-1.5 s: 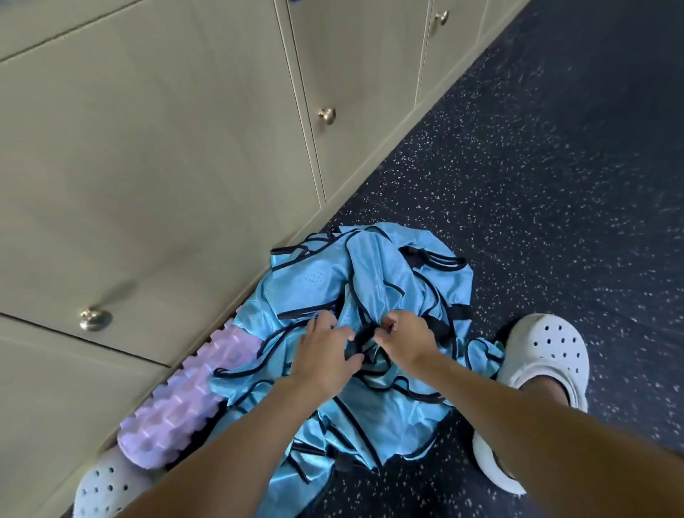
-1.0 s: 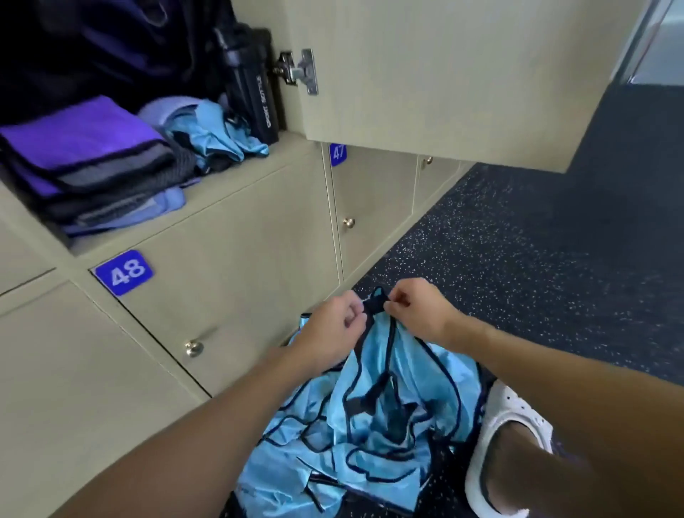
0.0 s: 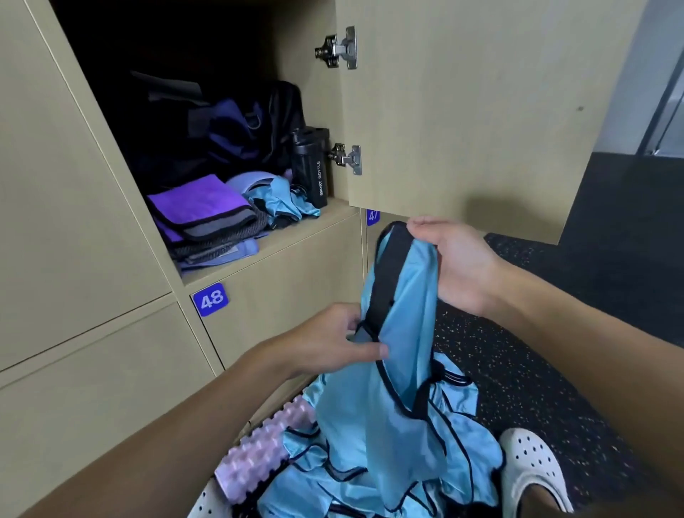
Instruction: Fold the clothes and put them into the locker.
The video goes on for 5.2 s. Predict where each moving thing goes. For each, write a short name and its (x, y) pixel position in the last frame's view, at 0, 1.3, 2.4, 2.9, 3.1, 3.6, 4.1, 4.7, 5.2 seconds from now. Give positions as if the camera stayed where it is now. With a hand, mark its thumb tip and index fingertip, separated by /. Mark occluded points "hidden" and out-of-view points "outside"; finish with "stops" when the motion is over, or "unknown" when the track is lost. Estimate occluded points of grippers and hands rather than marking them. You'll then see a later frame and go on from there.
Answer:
light blue sports bib with black trim: (385, 374) (361, 358) (371, 359) (339, 387) (327, 370) (372, 391) (361, 386) (365, 389) (359, 400)
left hand: (385, 349)/(390, 329) (347, 251)/(349, 263) (350, 307)/(357, 308) (328, 242)/(329, 236) (319, 243)/(307, 230) (335, 263)/(334, 259) (348, 304)/(344, 277) (337, 248)/(327, 270) (366, 291)/(362, 256)
right hand: (402, 231)/(399, 230) (344, 302)/(355, 292) (472, 247)/(459, 255) (335, 314)/(349, 290) (366, 272)/(361, 277) (358, 258)/(360, 251) (360, 280)/(369, 297) (341, 271)/(355, 257) (371, 246)/(372, 250)

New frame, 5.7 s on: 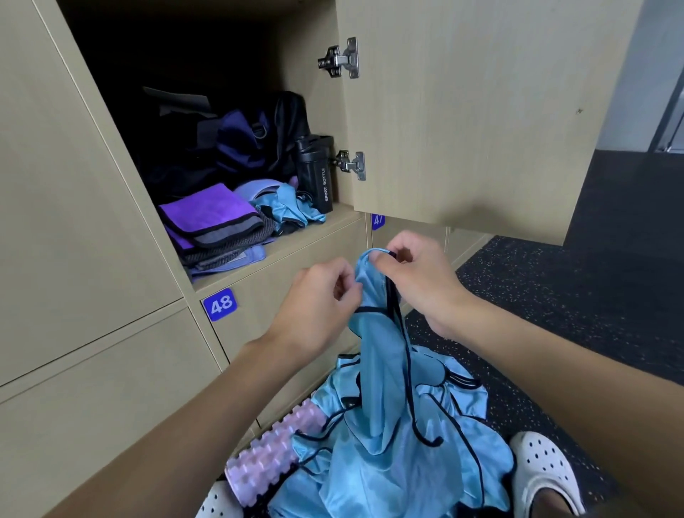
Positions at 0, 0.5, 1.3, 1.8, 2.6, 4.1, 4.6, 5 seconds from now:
light blue sports bib with black trim: (385, 406) (377, 406) (351, 399) (362, 401) (350, 403) (371, 384) (376, 392) (332, 371)
left hand: (355, 286)/(348, 298) (374, 304)/(360, 288) (292, 262)/(303, 245) (338, 265)/(339, 268) (318, 229)/(314, 241) (289, 268)/(291, 271) (335, 298)/(328, 309) (285, 264)/(281, 269)
right hand: (373, 251)/(384, 264) (376, 244)/(382, 254) (355, 279)/(359, 251) (354, 274)/(359, 252) (334, 316)/(329, 302) (374, 309)/(389, 308) (371, 332)/(385, 326) (382, 303)/(396, 305)

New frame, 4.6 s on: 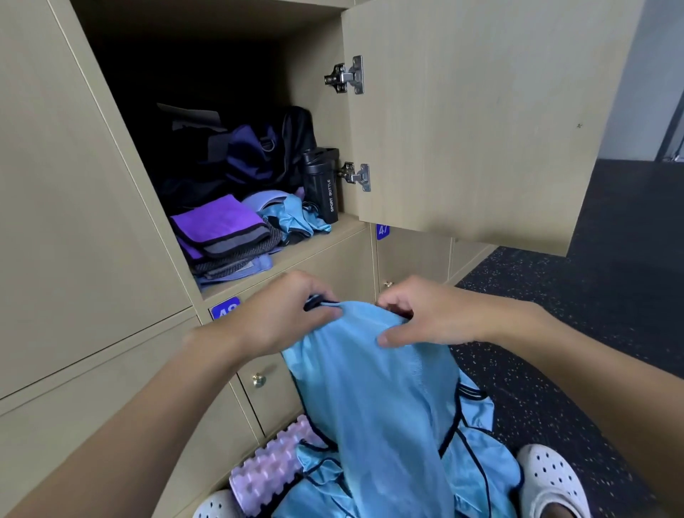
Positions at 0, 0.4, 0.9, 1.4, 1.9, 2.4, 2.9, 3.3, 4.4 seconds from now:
light blue sports bib with black trim: (379, 401) (337, 379) (382, 379) (358, 401) (357, 405) (353, 404) (360, 406) (371, 400) (379, 381)
left hand: (340, 308)/(333, 318) (291, 274)/(288, 279) (387, 321)/(377, 327) (341, 258)/(341, 269) (365, 305)/(363, 285) (345, 268)/(358, 268) (335, 272)/(343, 243) (334, 265)/(330, 254) (329, 242)/(335, 243)
right hand: (375, 341)/(389, 335) (385, 313)/(400, 315) (377, 268)/(374, 273) (354, 307)/(368, 294) (366, 274)/(391, 283) (378, 252)/(373, 281) (368, 288)/(362, 287) (365, 322)/(368, 306) (364, 256)/(383, 238)

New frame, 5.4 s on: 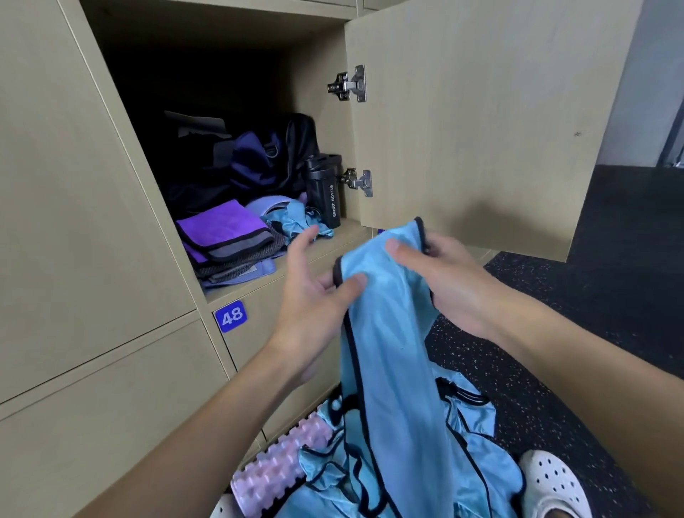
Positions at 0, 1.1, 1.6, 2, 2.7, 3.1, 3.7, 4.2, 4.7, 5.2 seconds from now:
light blue sports bib with black trim: (393, 374) (396, 378) (379, 369) (400, 372) (370, 369) (406, 336) (412, 338) (372, 332) (402, 354) (378, 359)
left hand: (364, 279)/(325, 227) (346, 287)/(334, 255) (355, 288)/(335, 252) (358, 319)/(342, 263) (308, 264)/(305, 283) (396, 330)/(344, 261) (388, 317)/(384, 323) (321, 270)/(304, 262) (355, 341)/(356, 307) (330, 299)/(307, 302)
right hand: (383, 250)/(382, 252) (384, 266)/(404, 228) (373, 274)/(411, 219) (381, 280)/(375, 261) (373, 291)/(389, 290) (393, 259)/(397, 250) (420, 248)/(429, 241) (398, 279)/(429, 231) (420, 271)/(396, 268) (359, 321)/(363, 279)

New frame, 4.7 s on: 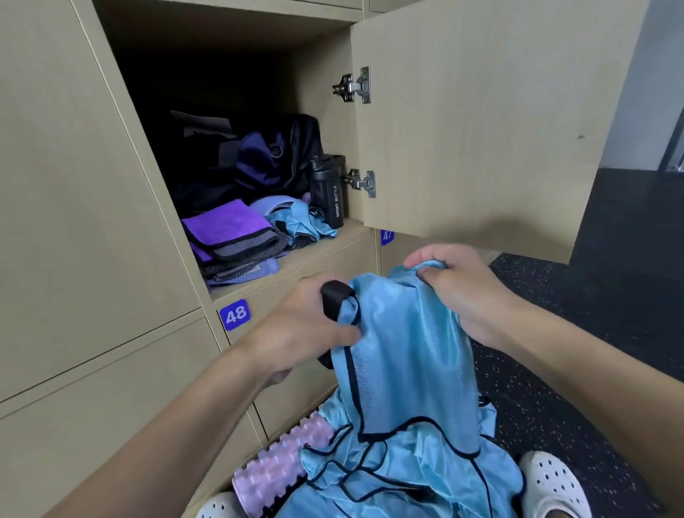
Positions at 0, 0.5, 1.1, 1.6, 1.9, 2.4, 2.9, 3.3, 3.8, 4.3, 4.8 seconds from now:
light blue sports bib with black trim: (406, 352) (383, 357) (400, 367) (399, 349) (385, 310) (353, 275) (316, 226) (285, 202) (285, 205) (284, 216) (286, 213)
left hand: (360, 340)/(361, 306) (336, 298)/(313, 300) (380, 362)/(369, 311) (359, 323)/(363, 311) (351, 267)/(372, 294) (344, 258)/(339, 254) (315, 221)/(297, 200) (279, 204)/(266, 192) (284, 214)/(272, 198) (289, 232)/(279, 205) (287, 230)/(277, 202)
right hand: (424, 271)/(401, 268) (365, 320)/(369, 279) (396, 315)/(379, 312) (387, 302)/(388, 294) (361, 335)/(324, 312) (359, 260)/(370, 226) (325, 219)/(339, 202) (289, 192)/(301, 174) (286, 213)/(283, 197) (290, 223)/(291, 205) (294, 227)/(291, 204)

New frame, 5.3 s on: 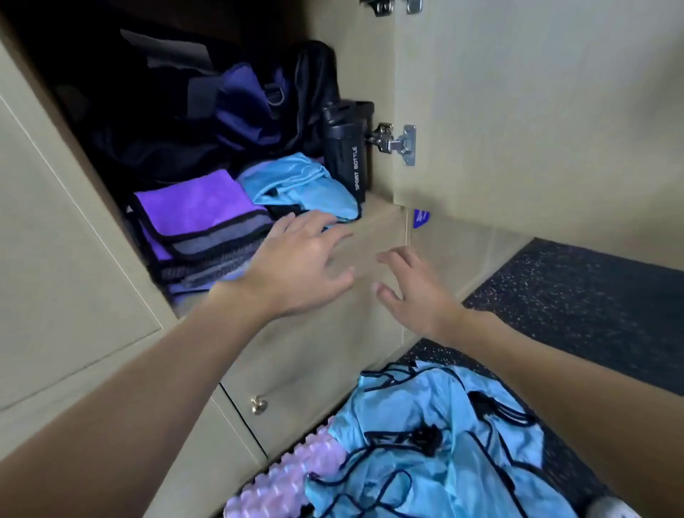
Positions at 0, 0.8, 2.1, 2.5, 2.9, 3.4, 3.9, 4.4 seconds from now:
light blue sports bib with black trim: hidden (480, 513) (430, 457) outside outside outside outside outside
left hand: (355, 268)/(351, 231) (413, 475)/(407, 449) (399, 335)/(410, 329) (408, 285)/(417, 280) (390, 304)/(393, 320) (416, 305)/(420, 324) (445, 310)/(489, 313) (394, 305)/(432, 314)
right hand: (376, 285)/(378, 258) (470, 464)/(475, 445) (387, 363)/(407, 349) (440, 285)/(432, 306) (399, 344)/(407, 268) (494, 261)/(450, 267) (499, 229)/(493, 208) (387, 369)/(432, 345)

